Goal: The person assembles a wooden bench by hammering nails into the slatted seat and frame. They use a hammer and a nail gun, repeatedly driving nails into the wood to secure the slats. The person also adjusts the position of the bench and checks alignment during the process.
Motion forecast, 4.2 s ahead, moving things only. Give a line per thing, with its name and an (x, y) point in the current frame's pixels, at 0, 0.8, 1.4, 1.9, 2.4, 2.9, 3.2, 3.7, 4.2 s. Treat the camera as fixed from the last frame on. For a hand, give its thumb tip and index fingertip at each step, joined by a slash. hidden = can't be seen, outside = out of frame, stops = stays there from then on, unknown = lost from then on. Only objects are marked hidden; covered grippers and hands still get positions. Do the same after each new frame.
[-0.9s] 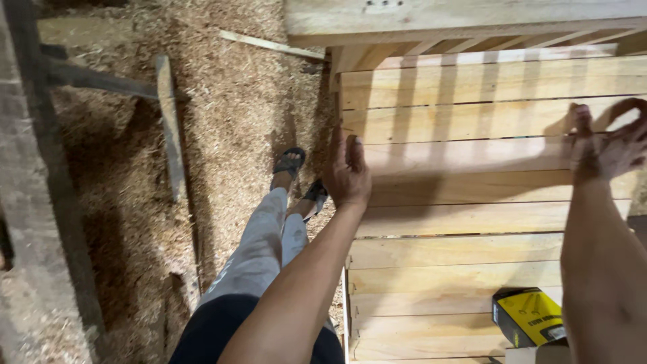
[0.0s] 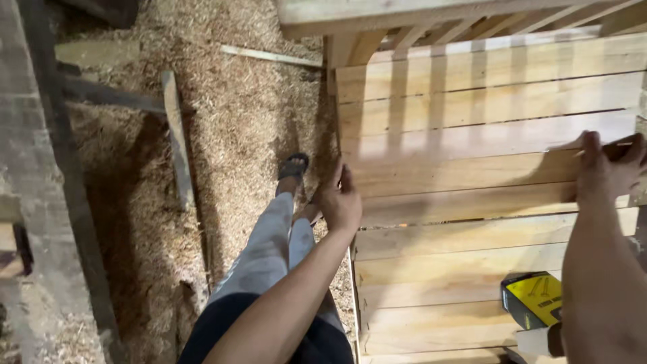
tan wooden slat: (490, 170) (491, 170) (488, 172) (484, 171) (488, 167) (481, 169) (477, 169) (488, 171) (486, 174)
left hand: (347, 171)/(339, 156) (348, 170)/(341, 155) (348, 170)/(342, 161) (346, 191)/(341, 179) (346, 189)/(341, 171) (344, 189)/(338, 173) (342, 190)/(334, 173) (345, 189)/(338, 175) (348, 205)/(335, 183)
right hand: (587, 133)/(645, 125) (588, 131)/(632, 124) (588, 126)/(637, 121) (590, 167)/(642, 175) (588, 166)/(645, 165) (585, 168)/(640, 167) (584, 168)/(637, 167) (585, 165)/(640, 163) (599, 176)/outside

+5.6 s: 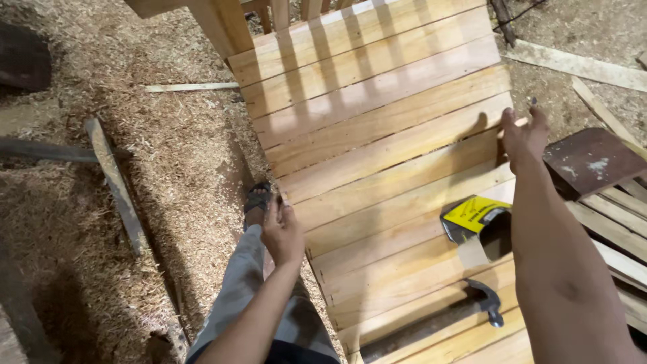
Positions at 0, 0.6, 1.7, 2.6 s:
left hand: (286, 208)/(277, 196) (303, 233)/(286, 207) (307, 242)/(292, 225) (306, 260)/(298, 238)
right hand: (499, 111)/(529, 106) (491, 127)/(529, 111) (516, 142)/(545, 134) (510, 156)/(525, 144)

